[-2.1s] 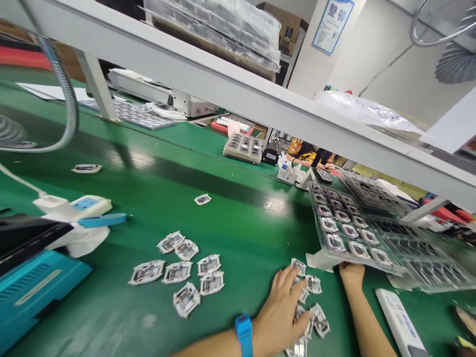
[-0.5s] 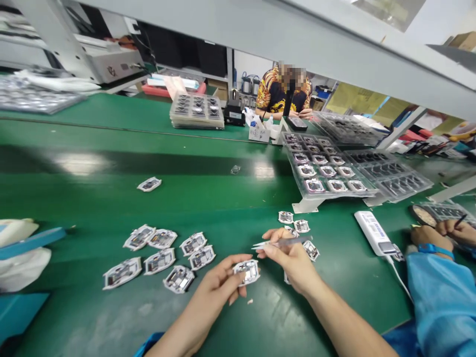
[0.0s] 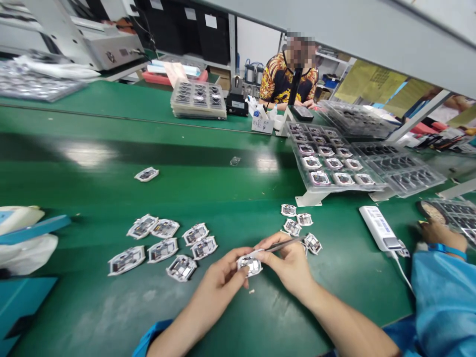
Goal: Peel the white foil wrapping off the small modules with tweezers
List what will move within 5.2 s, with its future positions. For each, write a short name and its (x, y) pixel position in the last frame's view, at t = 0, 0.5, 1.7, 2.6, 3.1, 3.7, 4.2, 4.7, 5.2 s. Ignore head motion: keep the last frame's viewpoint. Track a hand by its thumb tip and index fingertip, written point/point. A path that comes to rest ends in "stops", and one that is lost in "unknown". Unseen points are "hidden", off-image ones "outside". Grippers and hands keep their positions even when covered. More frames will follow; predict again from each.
left hand: (255, 267)/(256, 254) (248, 256)/(251, 248) (248, 264)/(253, 248) (248, 264)/(254, 247) (251, 251)/(251, 249) (249, 251)/(250, 248) (246, 253)/(252, 251) (251, 261)/(255, 252) (252, 265)/(256, 254)
right hand: (254, 255)/(260, 250) (256, 256)/(261, 252) (259, 249)/(265, 246) (259, 248)/(265, 247) (255, 257)/(259, 257) (264, 248)/(269, 246) (255, 254)/(261, 253) (256, 250)/(262, 248) (257, 250)/(263, 248)

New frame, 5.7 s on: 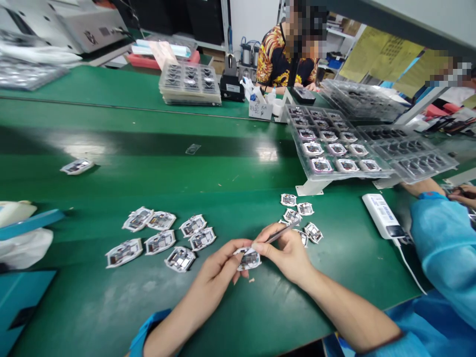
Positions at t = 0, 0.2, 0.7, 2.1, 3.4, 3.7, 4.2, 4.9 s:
metal tweezers: (275, 236) (276, 236) (276, 236) (286, 240) (281, 247) (276, 243) stops
left hand: (246, 251)/(254, 247) (244, 251)/(253, 247) (248, 259)/(255, 249) (246, 242)/(250, 245) (249, 248)/(248, 257) (251, 248)/(251, 259) (254, 250)/(253, 260) (250, 253)/(251, 253)
right hand: (252, 245)/(259, 242) (254, 243)/(259, 241) (256, 243)/(261, 242) (259, 243)/(263, 243) (253, 256)/(257, 255) (254, 251)/(257, 251) stops

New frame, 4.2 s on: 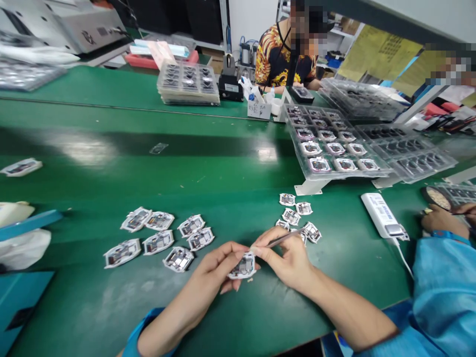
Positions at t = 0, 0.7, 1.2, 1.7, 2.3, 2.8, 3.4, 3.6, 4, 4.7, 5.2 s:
metal tweezers: (277, 241) (277, 242) (273, 245) (283, 256) (292, 272) (300, 231) (282, 240) (278, 242) (276, 228) (280, 227) (281, 226)
small white foil-wrapped module: (242, 265) (242, 260) (239, 258) (237, 237) (243, 172) (231, 173) stops
small white foil-wrapped module: (287, 199) (287, 199) (287, 199) (287, 199) (287, 199) (266, 215) (247, 249) stops
left hand: (251, 250)/(251, 260) (248, 253)/(249, 253) (245, 247)/(247, 251) (252, 243)/(247, 231) (280, 195)/(277, 179) (283, 225)/(277, 213) (259, 260)/(257, 246) (260, 259)/(255, 241) (249, 240)/(249, 239) (254, 247)/(253, 241) (253, 248)/(253, 240)
right hand: (254, 248)/(256, 251) (252, 249)/(256, 249) (250, 250)/(252, 251) (257, 256)/(259, 255) (267, 265)/(272, 265) (283, 229)/(285, 231) (255, 244)/(259, 247) (252, 246)/(256, 247) (258, 235)/(261, 234) stops

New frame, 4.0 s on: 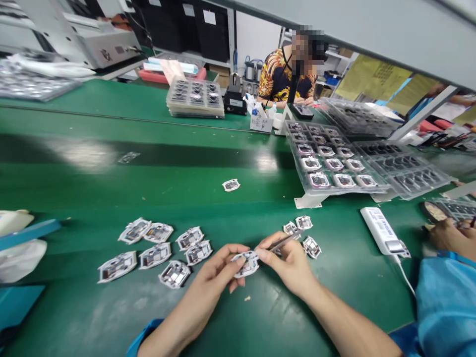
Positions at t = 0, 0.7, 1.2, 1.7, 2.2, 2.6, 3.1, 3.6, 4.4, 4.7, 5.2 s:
metal tweezers: (277, 244) (280, 243) (281, 242) (283, 249) (282, 248) (281, 245) (281, 245) (281, 247) (285, 248) (281, 254) (288, 292)
small white foil-wrapped module: (246, 263) (246, 264) (247, 264) (244, 264) (247, 265) (248, 267) (250, 267) (248, 268) (247, 267) (245, 272) (242, 275)
left hand: (250, 257)/(249, 255) (254, 264)/(253, 257) (253, 265)/(253, 256) (252, 256)/(250, 252) (246, 253)/(251, 252) (248, 256)/(252, 257) (250, 263)/(255, 258) (251, 269)/(256, 257) (246, 256)/(250, 257) (249, 256)/(250, 265) (249, 257)/(248, 266)
right hand: (258, 251)/(261, 249) (259, 250)/(264, 248) (260, 248)/(264, 248) (259, 252)/(261, 255) (259, 253)/(263, 254) (258, 252)/(263, 252) (259, 252)/(262, 251) (256, 257)/(262, 255) (259, 253)/(262, 249) (255, 261)/(260, 259) (258, 279)/(253, 284)

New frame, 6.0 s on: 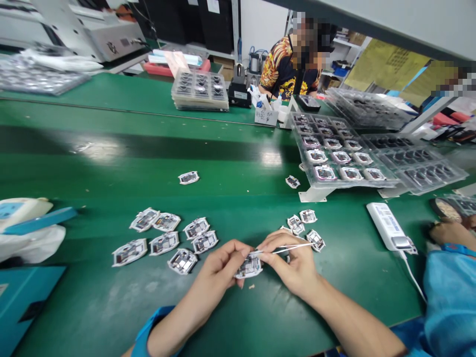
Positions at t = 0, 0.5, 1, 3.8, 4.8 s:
metal tweezers: (286, 249) (282, 245) (282, 243) (301, 232) (286, 256)
small white foil-wrapped module: (248, 266) (246, 266) (253, 258) (210, 171) (210, 171)
left hand: (254, 248)/(253, 260) (254, 248)/(251, 261) (255, 250)/(255, 253) (262, 248)/(257, 229) (260, 257)/(259, 235)
right hand: (259, 254)/(261, 256) (260, 252)/(264, 251) (261, 249)/(263, 249) (274, 233)/(277, 228) (256, 253)/(255, 257)

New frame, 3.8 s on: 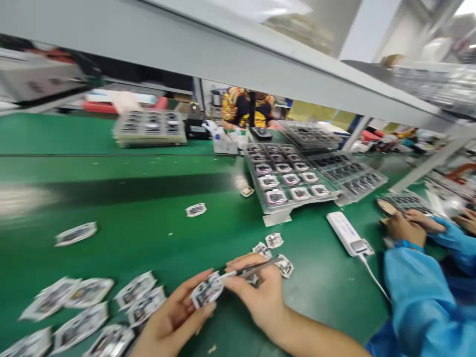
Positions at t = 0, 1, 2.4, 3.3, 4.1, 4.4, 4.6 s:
metal tweezers: (253, 269) (237, 303) (233, 280) (235, 278) (235, 285) (236, 291) (239, 280)
small white foil-wrapped module: (207, 291) (196, 304) (198, 307) (200, 308) (197, 311) (195, 311) (200, 308)
left hand: (214, 300)/(213, 275) (209, 314)/(214, 282) (206, 305)/(212, 290) (204, 308)/(213, 295) (205, 300)/(212, 289) (206, 296)/(213, 291) (201, 295)/(211, 288)
right hand: (221, 279)/(228, 271) (202, 310)/(200, 316) (214, 290)/(220, 286) (215, 290)/(223, 282) (212, 294)/(216, 293) (209, 300)/(212, 301) (213, 293)/(217, 292)

